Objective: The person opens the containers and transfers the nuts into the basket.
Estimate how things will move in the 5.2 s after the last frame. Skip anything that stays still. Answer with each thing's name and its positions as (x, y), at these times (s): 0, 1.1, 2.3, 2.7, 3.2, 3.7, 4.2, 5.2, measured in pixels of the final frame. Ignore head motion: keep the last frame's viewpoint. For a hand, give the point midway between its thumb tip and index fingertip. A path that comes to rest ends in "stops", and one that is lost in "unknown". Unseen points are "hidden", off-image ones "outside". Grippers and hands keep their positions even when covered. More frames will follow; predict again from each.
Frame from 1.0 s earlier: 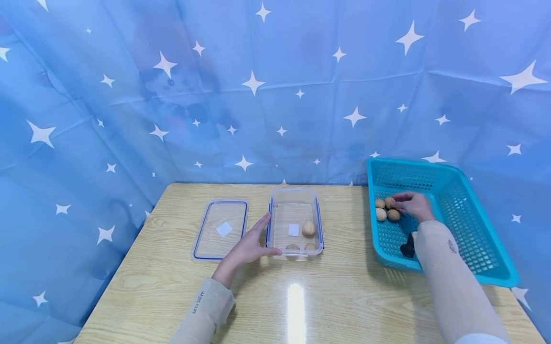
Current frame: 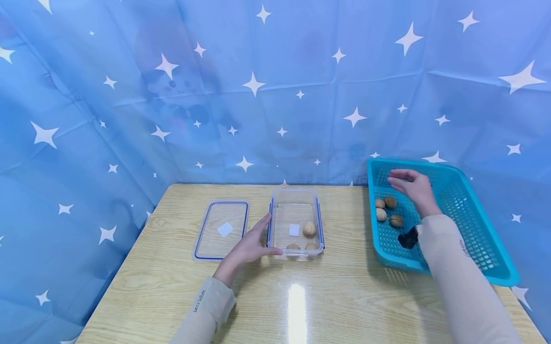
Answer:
walnut: (293, 249) (293, 249) (293, 249) (286, 248) (278, 245) (277, 241) (280, 227) (319, 181)
right hand: (398, 174) (348, 174) (291, 224) (285, 240) (283, 245) (283, 241) (285, 226) (327, 180)

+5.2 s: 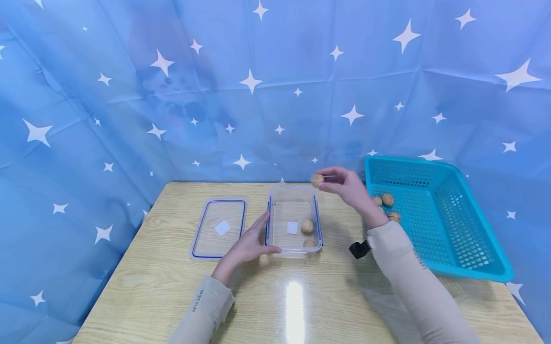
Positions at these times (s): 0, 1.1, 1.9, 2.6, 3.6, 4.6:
walnut: (317, 180) (389, 176) (392, 208) stops
right hand: (325, 179) (395, 172) (400, 206) (402, 189) (318, 197) (283, 240)

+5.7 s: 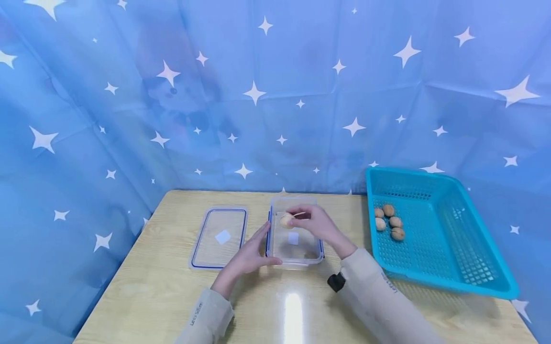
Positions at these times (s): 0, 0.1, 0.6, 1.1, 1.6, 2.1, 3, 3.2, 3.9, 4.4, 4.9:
pale walnut: (287, 220) (294, 209) (348, 175) (397, 182) (403, 205) (402, 214) stops
right hand: (294, 215) (301, 206) (357, 172) (406, 180) (413, 201) (410, 211) (415, 199) (413, 188) (367, 183) (325, 211) (302, 228)

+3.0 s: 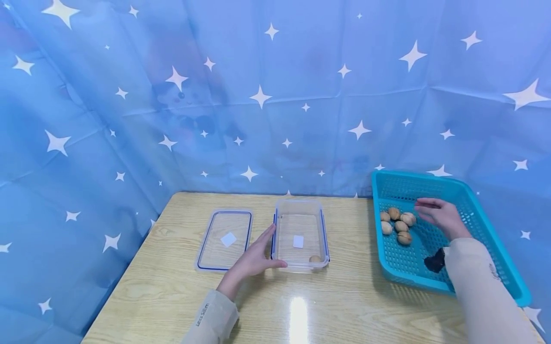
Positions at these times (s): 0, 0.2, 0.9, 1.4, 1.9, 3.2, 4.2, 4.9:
walnut: (315, 261) (315, 261) (315, 261) (315, 261) (315, 261) (284, 257) (291, 235) hidden
right hand: (422, 202) (419, 192) (373, 186) (330, 214) (307, 231) (295, 257) (297, 233) unknown

